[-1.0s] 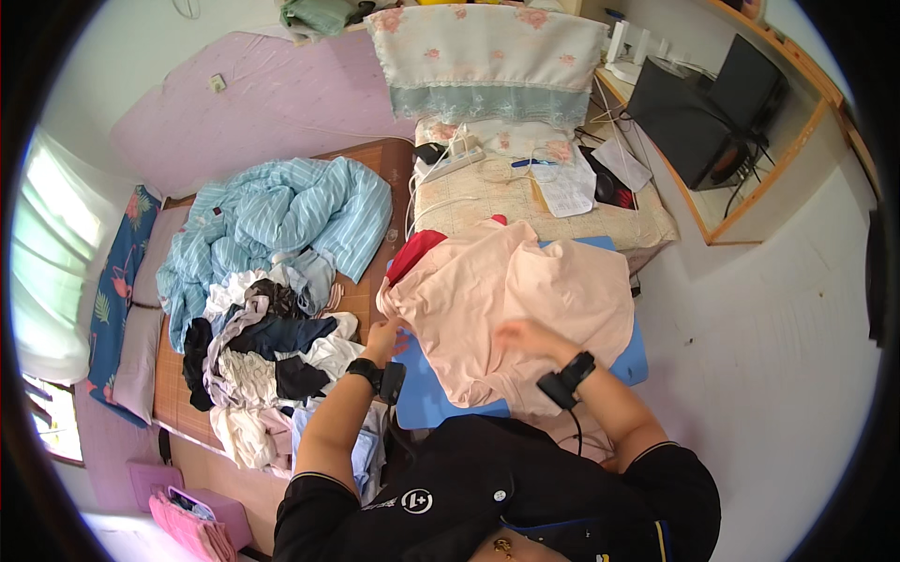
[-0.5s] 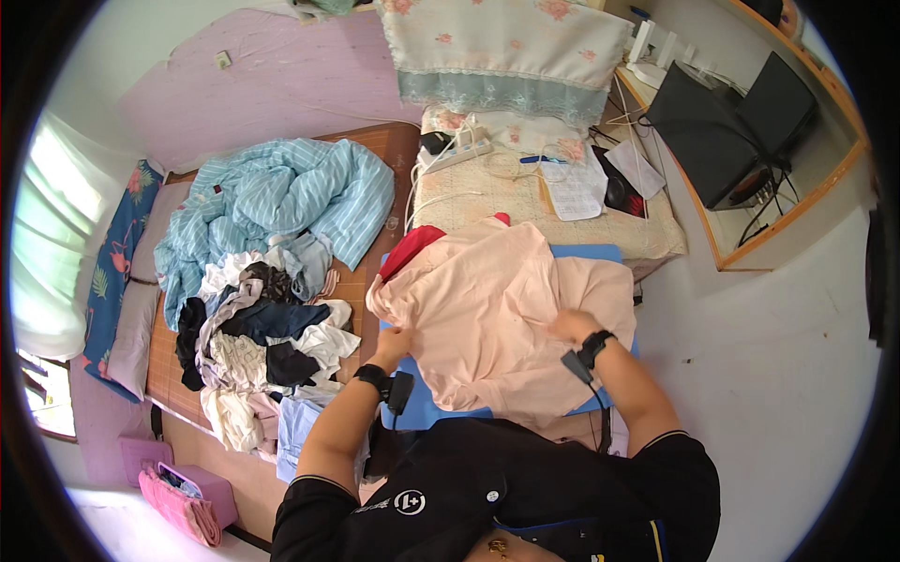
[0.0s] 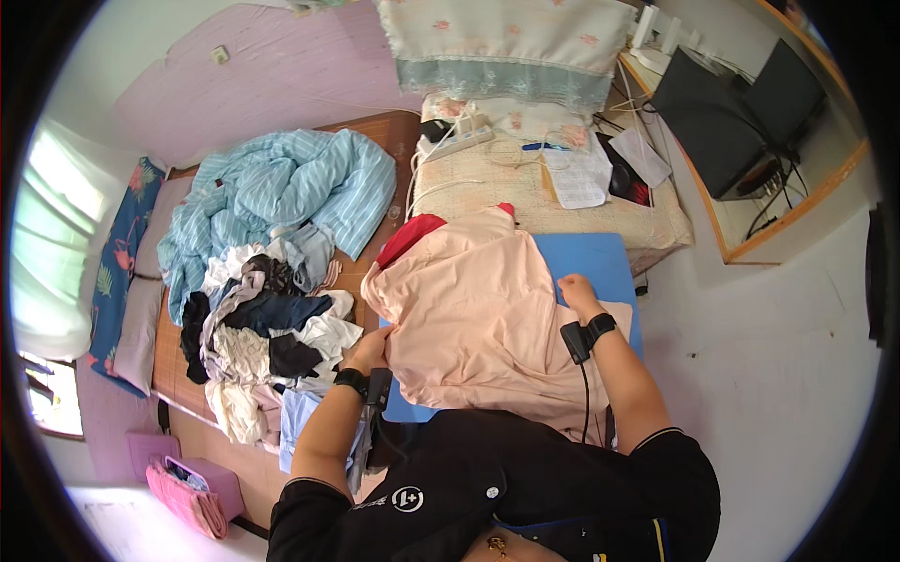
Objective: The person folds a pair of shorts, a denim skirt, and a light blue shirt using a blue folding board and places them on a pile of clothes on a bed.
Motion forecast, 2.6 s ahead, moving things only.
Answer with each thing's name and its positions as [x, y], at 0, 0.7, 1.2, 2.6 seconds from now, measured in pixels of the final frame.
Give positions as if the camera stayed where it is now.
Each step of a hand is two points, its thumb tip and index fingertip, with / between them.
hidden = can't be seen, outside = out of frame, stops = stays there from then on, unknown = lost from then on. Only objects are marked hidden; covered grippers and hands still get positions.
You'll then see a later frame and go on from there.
pale pink shirt with red trim: [475, 312] [491, 312] [489, 320] [505, 133]
left hand: [393, 321]/[407, 323] [415, 342]/[423, 343] [343, 279]/[352, 279] [226, 86]/[231, 96]
right hand: [558, 275]/[560, 281] [593, 276]/[582, 274] [633, 264]/[624, 261] [777, 161]/[771, 147]

